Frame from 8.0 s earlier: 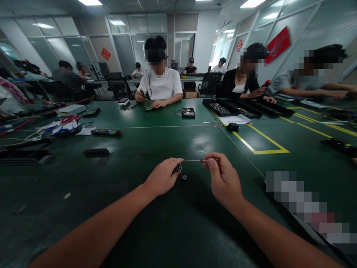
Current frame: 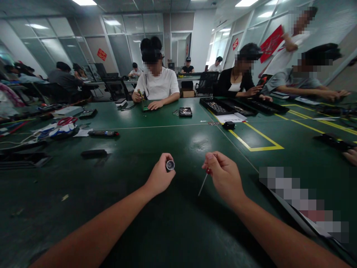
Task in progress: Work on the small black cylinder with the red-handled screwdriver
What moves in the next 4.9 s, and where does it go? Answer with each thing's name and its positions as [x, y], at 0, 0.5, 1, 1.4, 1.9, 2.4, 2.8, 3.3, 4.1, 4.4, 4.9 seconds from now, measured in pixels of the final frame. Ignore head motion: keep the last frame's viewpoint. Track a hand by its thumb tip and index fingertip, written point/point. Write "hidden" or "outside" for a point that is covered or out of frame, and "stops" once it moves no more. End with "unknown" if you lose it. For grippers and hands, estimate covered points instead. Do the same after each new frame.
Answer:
red-handled screwdriver: [208, 173] [195, 162] [190, 165] [193, 165] [194, 167] [193, 166] [197, 162] [197, 161] [193, 164] [194, 163] [199, 159]
left hand: [173, 170]/[173, 161] [178, 169]/[180, 160] [177, 167]/[178, 158] [178, 170]/[180, 160] [178, 170]/[180, 160] [181, 173]/[182, 163] [180, 172]/[182, 161] [181, 172]/[180, 161] stops
right hand: [205, 153]/[205, 165] [199, 158]/[196, 156] [193, 167]/[187, 166] [200, 161]/[195, 156] [198, 161]/[192, 162] [196, 164]/[191, 164] [204, 154]/[200, 159] [205, 154]/[200, 159] [199, 162]/[194, 159] [200, 159]/[195, 160] [207, 153]/[202, 156]

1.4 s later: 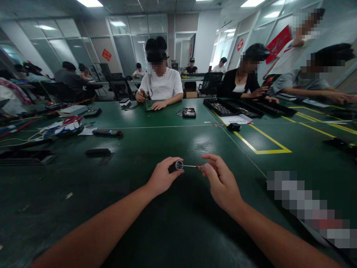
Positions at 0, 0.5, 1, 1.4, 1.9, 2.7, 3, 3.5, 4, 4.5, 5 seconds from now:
red-handled screwdriver: [198, 167] [199, 168] [198, 168] [202, 164] [202, 163] [198, 166] [198, 164] [204, 161] [196, 167] [198, 166] [201, 164]
right hand: [205, 163]/[200, 157] [204, 163]/[196, 163] [201, 166]/[196, 165] [210, 156]/[205, 160] [210, 156]/[205, 160] [204, 163]/[199, 160] [206, 161]/[200, 161] [213, 155]/[207, 157] [199, 167]/[197, 164] [201, 164]/[198, 163] [205, 163]/[201, 162]

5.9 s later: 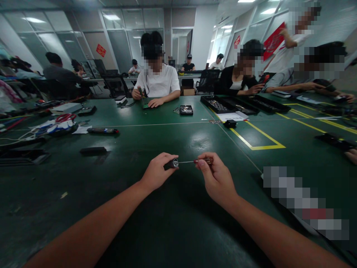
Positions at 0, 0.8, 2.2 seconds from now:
small black cylinder: [172, 164] [170, 163] [153, 144]
left hand: [176, 167]/[179, 157] [172, 166]/[178, 156] [159, 146]/[161, 146]

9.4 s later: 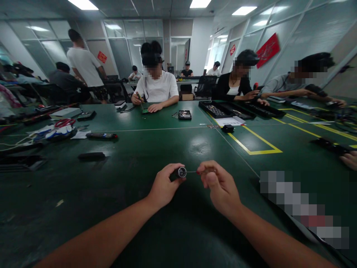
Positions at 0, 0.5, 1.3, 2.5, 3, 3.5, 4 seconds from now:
red-handled screwdriver: [199, 172] [199, 166] [197, 173] [203, 164] [195, 173] [194, 174] [196, 172]
right hand: [204, 171]/[197, 173] [206, 165]/[201, 160] [201, 171]/[197, 167] [212, 156]/[207, 159] [199, 170]/[195, 169] [195, 173]/[192, 173] [197, 168]/[196, 171]

